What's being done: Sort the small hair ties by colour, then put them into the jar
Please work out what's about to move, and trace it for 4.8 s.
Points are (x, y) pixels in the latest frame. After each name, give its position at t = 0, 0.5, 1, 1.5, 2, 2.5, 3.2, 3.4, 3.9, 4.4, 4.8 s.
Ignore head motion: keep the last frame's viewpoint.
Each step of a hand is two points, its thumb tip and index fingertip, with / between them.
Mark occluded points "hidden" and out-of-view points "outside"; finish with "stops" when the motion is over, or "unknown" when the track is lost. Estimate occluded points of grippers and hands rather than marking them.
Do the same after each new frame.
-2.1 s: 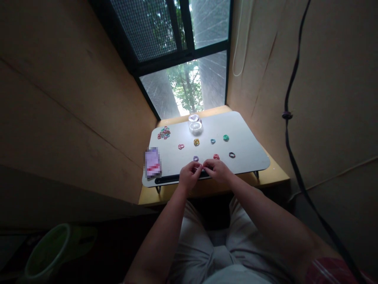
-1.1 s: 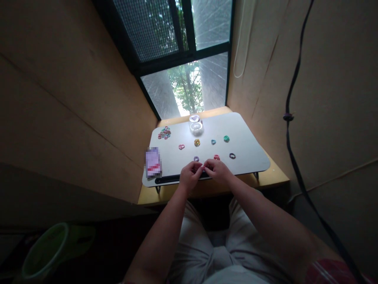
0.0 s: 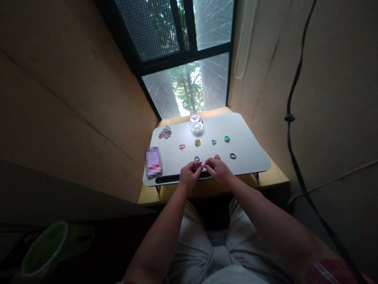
pink hair tie: (203, 166) (204, 166) (204, 166) (204, 165) (195, 159) (181, 144) (183, 146) (183, 146) hidden hidden hidden
left hand: (203, 167)/(202, 165) (202, 166)/(202, 168) (202, 167)/(202, 168) (203, 167)/(203, 167) (196, 159)/(196, 159) (181, 143)/(182, 144) (183, 145)/(182, 146) (183, 145)/(183, 146) (172, 142)/(171, 138) (167, 141)/(168, 141) (173, 140)/(171, 140)

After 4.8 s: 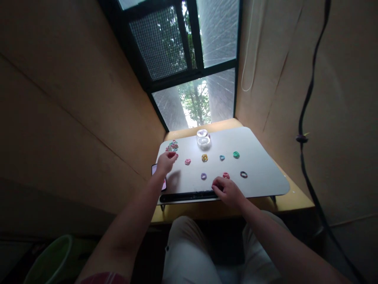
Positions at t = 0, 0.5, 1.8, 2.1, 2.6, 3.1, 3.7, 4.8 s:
dark pink hair tie: (177, 155) (212, 185) stops
left hand: (179, 156)/(177, 155) (212, 184)/(212, 184) (208, 186)/(207, 183) (208, 186)/(209, 183) (210, 187)/(211, 189) (210, 186)/(211, 189) (208, 185)/(210, 190) (211, 188)/(210, 190)

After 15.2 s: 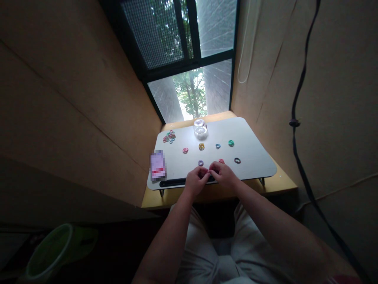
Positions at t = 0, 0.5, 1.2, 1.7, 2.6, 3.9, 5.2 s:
dark pink hair tie: (209, 172) (209, 172) (210, 173) (209, 173) (209, 172) (208, 171) (184, 152)
left hand: (209, 173)/(208, 173) (208, 174)/(206, 175) (208, 174)/(207, 175) (208, 175)/(207, 176) (209, 172)/(207, 174) (208, 171)/(205, 174) (182, 148)/(180, 152)

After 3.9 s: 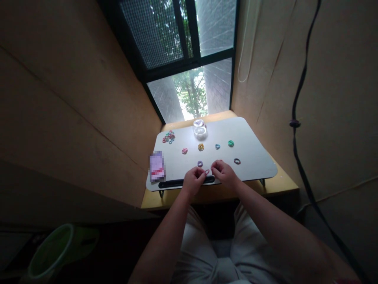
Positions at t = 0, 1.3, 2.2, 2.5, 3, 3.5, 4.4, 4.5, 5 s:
dark pink hair tie: (207, 172) (184, 152) stops
pale blue hair tie: hidden hidden hidden (172, 143) (205, 170) stops
left hand: (207, 172)/(204, 175) (181, 149)/(179, 153) (172, 142)/(172, 142) (172, 143)/(172, 143) (202, 171)/(203, 168) (206, 174)/(207, 167) (206, 170)/(206, 171) stops

